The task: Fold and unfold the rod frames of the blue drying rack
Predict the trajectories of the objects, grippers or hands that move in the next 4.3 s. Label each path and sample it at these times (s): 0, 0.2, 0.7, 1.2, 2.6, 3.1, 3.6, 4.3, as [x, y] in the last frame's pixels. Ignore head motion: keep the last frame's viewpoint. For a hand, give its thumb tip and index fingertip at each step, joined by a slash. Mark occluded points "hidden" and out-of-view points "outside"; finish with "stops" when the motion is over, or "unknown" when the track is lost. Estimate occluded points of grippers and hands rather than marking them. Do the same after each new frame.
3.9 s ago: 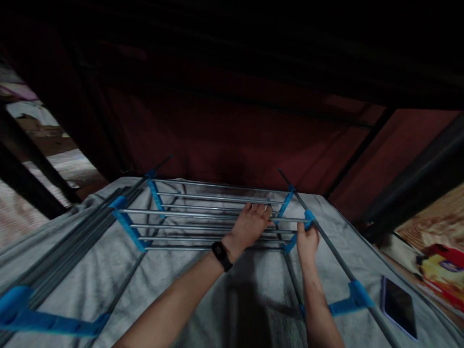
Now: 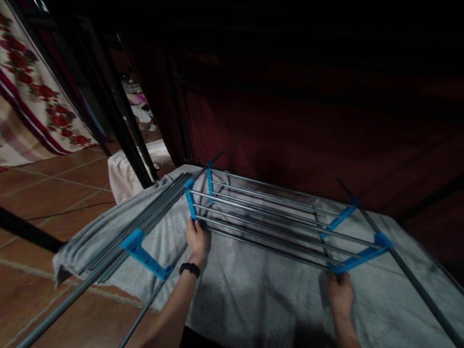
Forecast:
left hand: [196, 222]/[196, 217] [196, 222]/[197, 218] [196, 226]/[195, 218] [201, 234]/[199, 226] [234, 251]/[241, 252] [201, 234]/[198, 228] [199, 222]/[198, 224] [202, 220]/[199, 223]
right hand: [331, 272]/[334, 275] [332, 272]/[335, 277] [331, 272]/[333, 275] [308, 283]/[317, 271] unknown

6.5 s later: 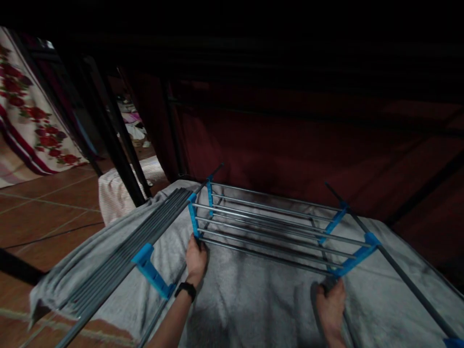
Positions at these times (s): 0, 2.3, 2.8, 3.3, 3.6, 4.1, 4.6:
single gray metal rod: hidden hidden hidden [177, 177] [220, 180] [246, 198] [272, 217]

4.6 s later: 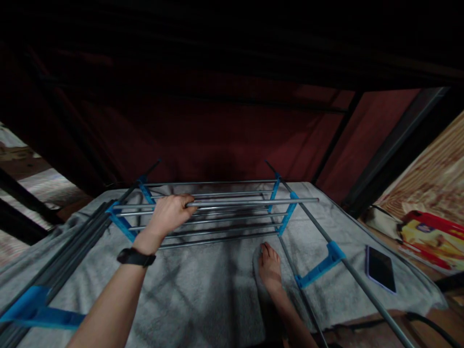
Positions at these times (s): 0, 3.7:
single gray metal rod: [218, 204] [205, 284]
left hand: [194, 205]/[191, 207] [194, 290]/[199, 283]
right hand: [263, 257]/[260, 246] [271, 266]/[270, 265]

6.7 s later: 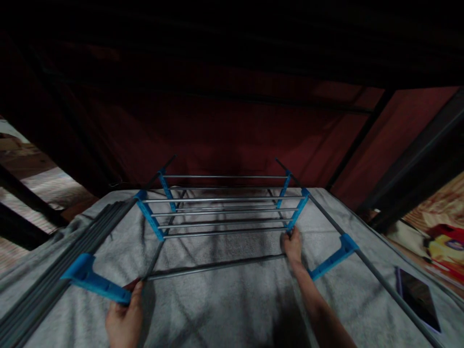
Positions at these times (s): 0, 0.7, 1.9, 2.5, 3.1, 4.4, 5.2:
single gray metal rod: [223, 265] [231, 266] [233, 282] [234, 282] [233, 282] [223, 278] [237, 278]
left hand: [142, 283]/[138, 287] [142, 291]/[138, 288] [175, 306]/[190, 285] [174, 308]/[192, 285] [174, 303]/[189, 289] [253, 275]/[260, 263] [301, 269]/[306, 260]

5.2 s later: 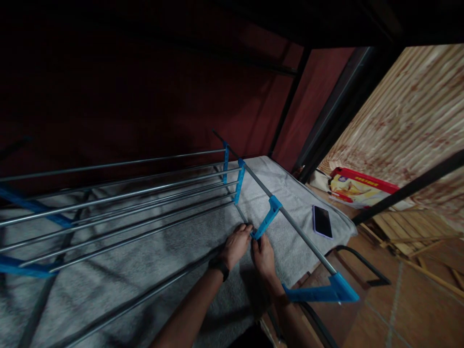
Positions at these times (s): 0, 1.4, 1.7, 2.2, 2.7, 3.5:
single gray metal rod: [181, 276] [177, 280] [176, 280] [176, 281] [175, 281] [165, 290]
left hand: [248, 237]/[252, 227] [250, 240]/[250, 238] [250, 244]/[251, 244] [250, 244]/[252, 246] [252, 244]/[252, 246] [246, 253]/[250, 242]

